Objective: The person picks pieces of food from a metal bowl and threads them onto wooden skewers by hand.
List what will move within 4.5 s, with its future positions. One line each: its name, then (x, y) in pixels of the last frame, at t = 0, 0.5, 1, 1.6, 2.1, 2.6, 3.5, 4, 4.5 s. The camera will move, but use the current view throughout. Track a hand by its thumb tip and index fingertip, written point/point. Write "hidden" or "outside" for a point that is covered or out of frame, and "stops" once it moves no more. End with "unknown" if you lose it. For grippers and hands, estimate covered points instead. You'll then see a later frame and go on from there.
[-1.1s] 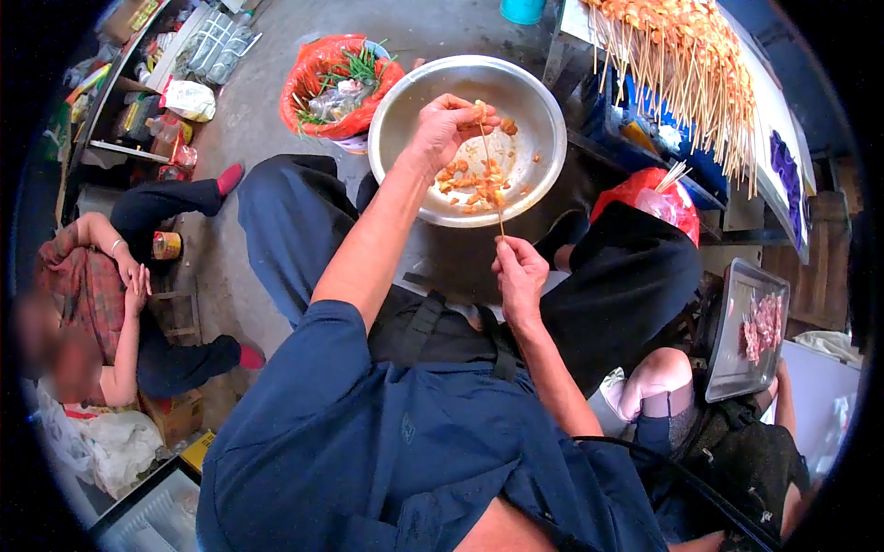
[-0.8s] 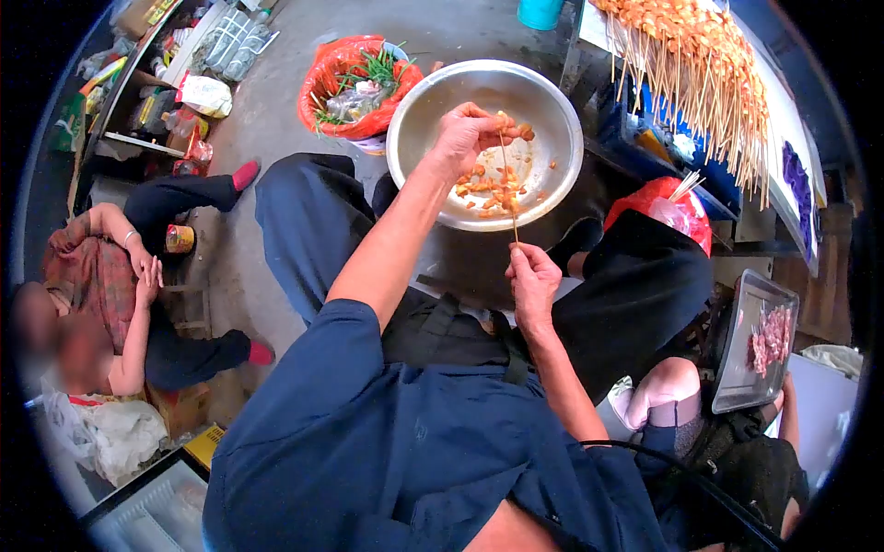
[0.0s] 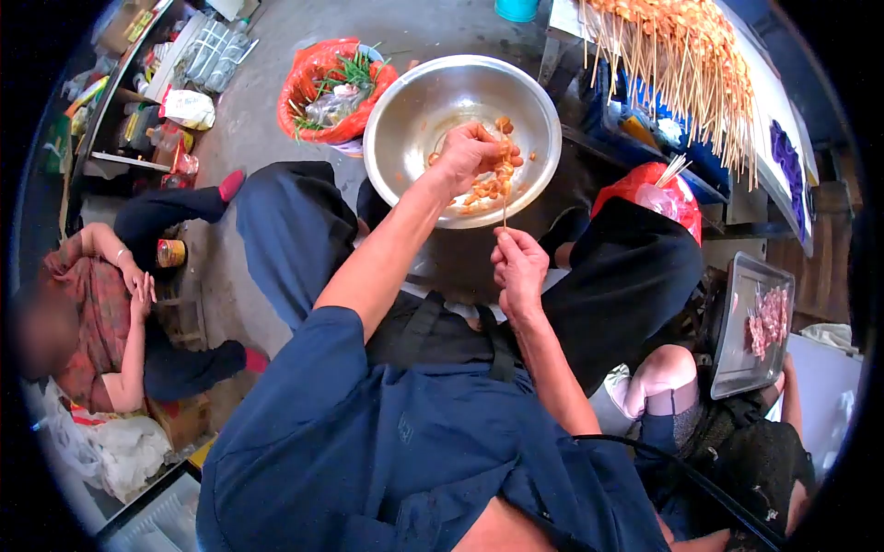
wooden skewer with marinated meat: (504, 171) (515, 164) (514, 167) (493, 170) (488, 170) (488, 178) (501, 168) (484, 151) (651, 68)
marinated meat chunk: (500, 149) (514, 149) (513, 150) (491, 153) (485, 154) (485, 160) hidden hidden hidden
marinated meat chunk: (504, 126) (499, 127) (495, 128) (481, 119) (474, 105) (478, 120) (496, 144) (475, 113) hidden
left hand: (506, 146)/(504, 139) (510, 126)/(506, 116) (499, 115)/(501, 118) (480, 119)/(481, 109) (467, 101)/(468, 98) (474, 109)/(469, 107) (497, 132)/(488, 130) (462, 98)/(465, 97) (469, 104)/(473, 105)
right hand: (503, 233)/(495, 232) (512, 233)/(505, 232) (512, 236)/(505, 234) (500, 240)/(494, 239) (500, 241)/(493, 240) (499, 246)/(491, 246) (504, 235)/(496, 234) (500, 240)/(492, 238) (636, 184)/(630, 171)

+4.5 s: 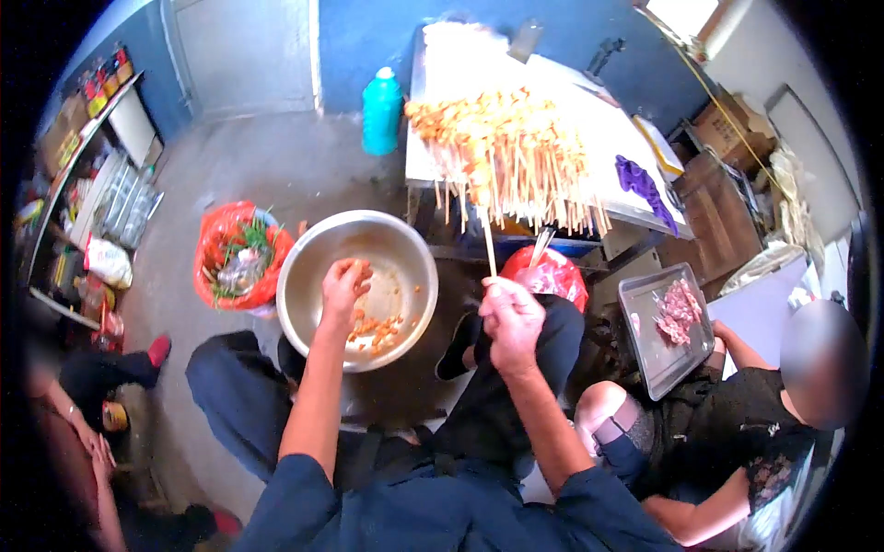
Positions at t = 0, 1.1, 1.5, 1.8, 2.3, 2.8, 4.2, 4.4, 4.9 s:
wooden skewer with marinated meat: (482, 200) (587, 176) (592, 176) (596, 180) hidden hidden hidden hidden hidden
left hand: (356, 262)/(359, 260) (370, 269)/(372, 268) (372, 270)/(376, 270) (372, 270)/(375, 270) (341, 215)/(346, 213) (342, 310)/(342, 303) (347, 320)/(343, 316) (360, 321)/(361, 319) (390, 319)/(400, 315)
right hand: (495, 289)/(488, 281) (594, 209)/(593, 208) (603, 213)/(606, 211) (587, 279)/(586, 270) (455, 342)/(454, 338) (442, 350)/(439, 346) (426, 335)/(418, 337) stops

